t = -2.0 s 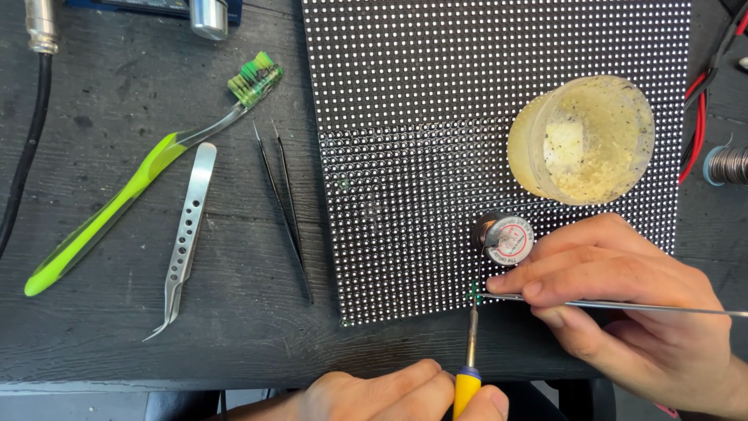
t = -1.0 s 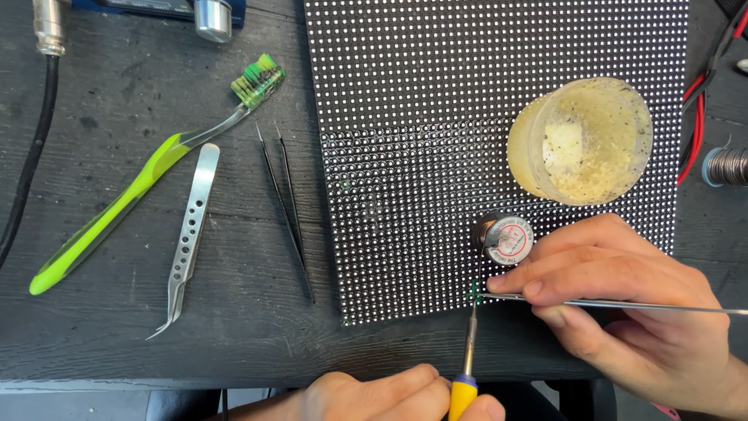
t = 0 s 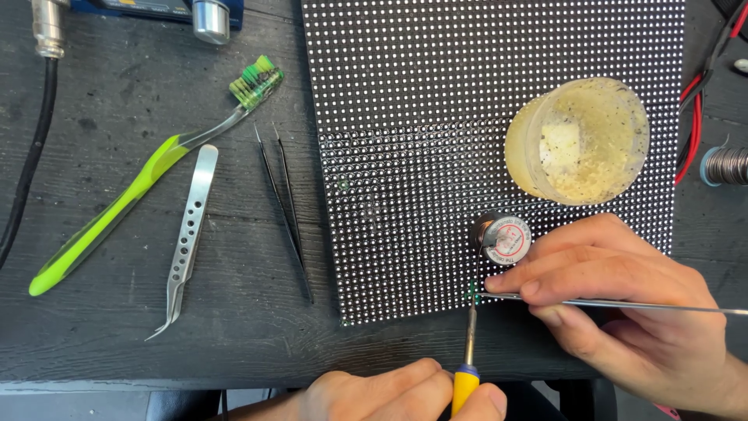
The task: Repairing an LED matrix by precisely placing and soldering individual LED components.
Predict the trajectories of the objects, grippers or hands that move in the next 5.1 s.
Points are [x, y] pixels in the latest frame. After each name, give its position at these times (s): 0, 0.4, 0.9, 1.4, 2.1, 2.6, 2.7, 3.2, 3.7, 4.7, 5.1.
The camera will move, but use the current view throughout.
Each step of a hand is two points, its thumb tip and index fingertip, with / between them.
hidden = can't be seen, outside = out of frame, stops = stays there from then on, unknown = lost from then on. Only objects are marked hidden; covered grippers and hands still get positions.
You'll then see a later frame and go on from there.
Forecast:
yellow and blue soldering iron: [465, 382] [465, 384] [466, 385] [467, 385] [460, 396] [466, 385] [466, 384] [467, 385] [468, 385] [463, 407] [452, 397]
straight silver tweezers with holes: [617, 304] [618, 304] [619, 304] [620, 303] [619, 302] [619, 302] [619, 302] [618, 303] [618, 303] [628, 305] outside
left hand: [479, 386]/[494, 388] [479, 385]/[494, 387] [477, 385]/[495, 388] [480, 386]/[494, 388] [484, 404]/[484, 401] [482, 389]/[496, 392] [481, 388]/[493, 389] [480, 386]/[486, 390] [482, 387]/[491, 389] [472, 407]/[498, 417] [445, 420]/[471, 397]
right hand: [545, 306]/[525, 297] [542, 304]/[525, 297] [543, 306]/[529, 298] [540, 307]/[527, 298] [543, 307]/[527, 295] [540, 307]/[527, 299] [541, 308]/[526, 298] [544, 305]/[526, 297] [544, 305]/[528, 299] [566, 319]/[545, 300] unknown

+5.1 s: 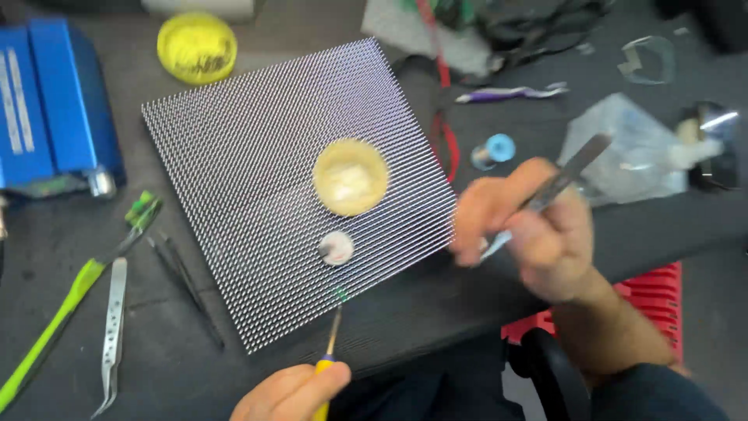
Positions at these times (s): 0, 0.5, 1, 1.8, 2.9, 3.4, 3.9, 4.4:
yellow and blue soldering iron: [324, 370] outside outside [347, 340] [380, 322] [387, 320] stops
straight silver tweezers with holes: [549, 193] [517, 186] [517, 190] stops
blue spool of solder wire: [493, 152] [493, 152] [497, 155] [485, 324] [491, 330] stops
left hand: [323, 388]/[338, 365] outside outside [320, 357]/[329, 343] [356, 331]/[359, 321] [362, 330]/[364, 321] stops
right hand: [507, 219]/[496, 226] [518, 213]/[541, 215] [494, 187]/[508, 157] [454, 307]/[472, 309] [454, 294]/[482, 300] [452, 296]/[479, 302] stops

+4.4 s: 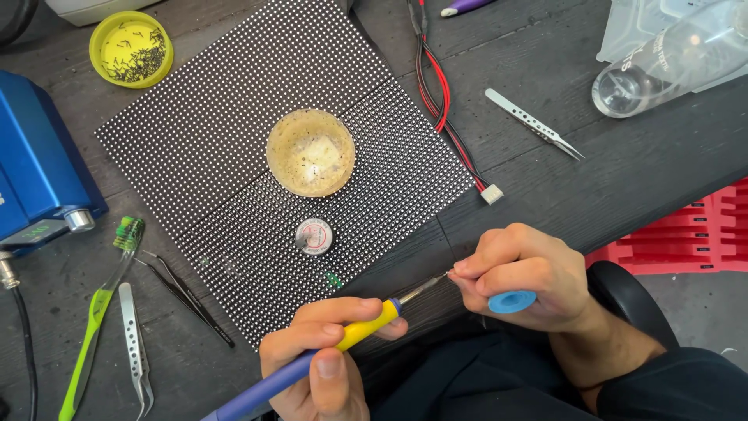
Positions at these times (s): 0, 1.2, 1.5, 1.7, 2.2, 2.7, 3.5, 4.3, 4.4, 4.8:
yellow and blue soldering iron: [355, 332] [356, 333] [355, 333] [357, 333] [357, 333] [359, 335] [358, 336] [361, 366] [358, 381] outside
blue spool of solder wire: [512, 299] [511, 299] [512, 299] [511, 299] [513, 298] [512, 299] [515, 298] [538, 202] [540, 141] [526, 67]
left hand: [324, 348]/[331, 335] [326, 351]/[333, 336] [326, 351]/[333, 336] [327, 352]/[334, 337] [328, 352]/[334, 337] [330, 353]/[336, 339] [330, 354]/[336, 339] [336, 392]/[343, 375] [337, 414]/[344, 394] outside
right hand: [452, 273]/[480, 286] [453, 273]/[480, 286] [453, 274]/[480, 287] [451, 272]/[479, 286] [452, 273]/[481, 287] [452, 271]/[479, 288] [457, 270]/[487, 288] [507, 211]/[532, 182] [517, 167]/[530, 127] [507, 103]/[510, 55]

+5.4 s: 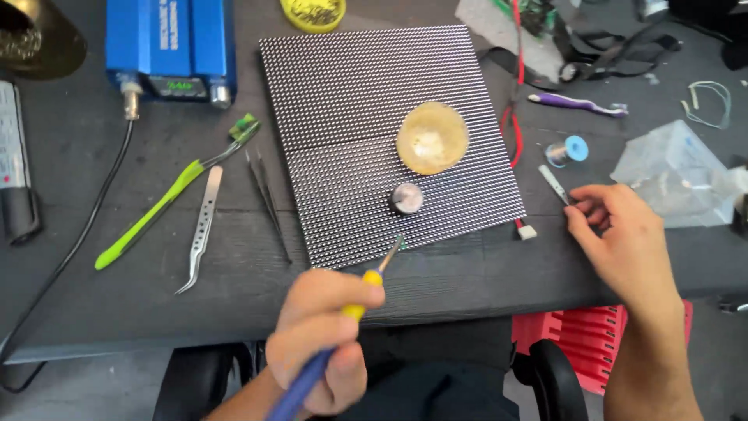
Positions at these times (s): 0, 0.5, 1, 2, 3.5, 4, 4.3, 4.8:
yellow and blue soldering iron: [356, 305] [349, 291] [361, 281] [392, 291] [398, 289] [402, 295] stops
straight silver tweezers with holes: [563, 196] [615, 193] [560, 241] [476, 232] [470, 226] [472, 225] [476, 231] [476, 244]
left hand: [346, 352]/[348, 325] [334, 325]/[325, 305] [357, 310]/[352, 307] [400, 285]/[407, 290] [406, 292]/[406, 290] [416, 302]/[414, 292] [419, 309]/[416, 297] [413, 305]/[414, 295]
right hand: [572, 213]/[571, 197] [606, 215]/[590, 197] [588, 255]/[576, 250] [448, 238]/[442, 222] [444, 228]/[437, 216] [445, 230]/[437, 212] [458, 231]/[470, 215] [458, 247]/[452, 232]

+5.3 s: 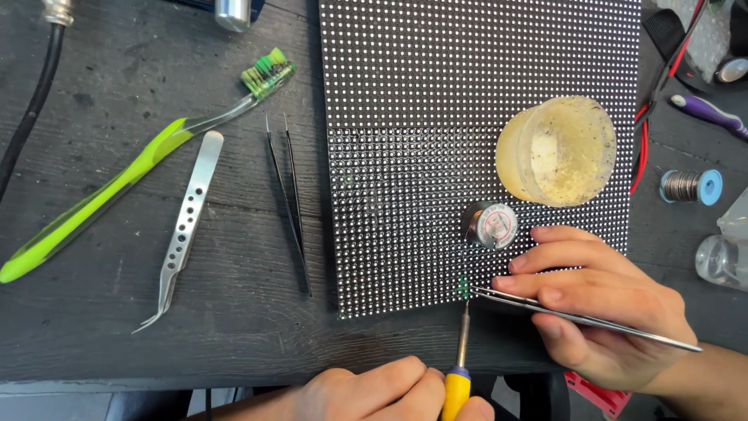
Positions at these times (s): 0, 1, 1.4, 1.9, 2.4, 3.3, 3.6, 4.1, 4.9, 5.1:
straight silver tweezers with holes: [588, 320] [577, 321] stops
left hand: [467, 395]/[470, 402] [470, 398]/[475, 399] [470, 396]/[471, 397] [468, 394]/[469, 394] [467, 393]/[467, 393] [469, 397]/[469, 391] [467, 393]/[468, 392] [463, 394]/[460, 391] [466, 388]/[453, 404] [456, 384]/[442, 416]
right hand: [545, 320]/[542, 295] [536, 314]/[535, 295] [536, 316]/[537, 296] [535, 315]/[538, 294] [536, 316]/[538, 295] [534, 316]/[531, 297] stops

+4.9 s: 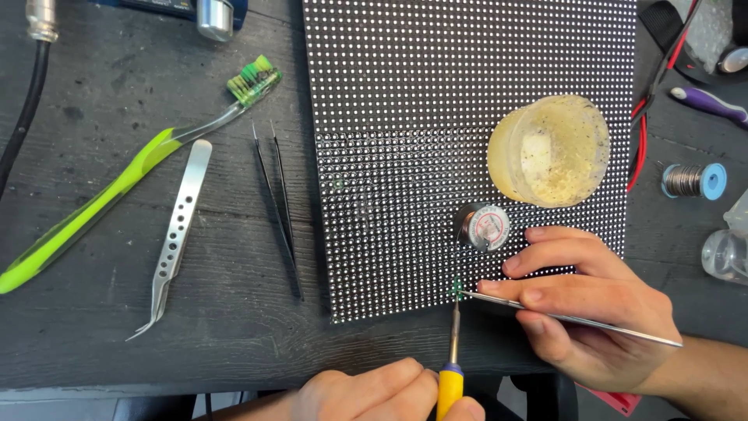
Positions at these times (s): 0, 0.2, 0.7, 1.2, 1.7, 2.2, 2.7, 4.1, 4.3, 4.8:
left hand: [464, 389]/[451, 404] [453, 384]/[440, 417] [460, 388]/[442, 412] [458, 385]/[444, 410] [443, 366]/[444, 409] [445, 364]/[451, 398] [447, 365]/[453, 397] [449, 369]/[455, 393] [450, 368]/[457, 393] [447, 374]/[442, 410]

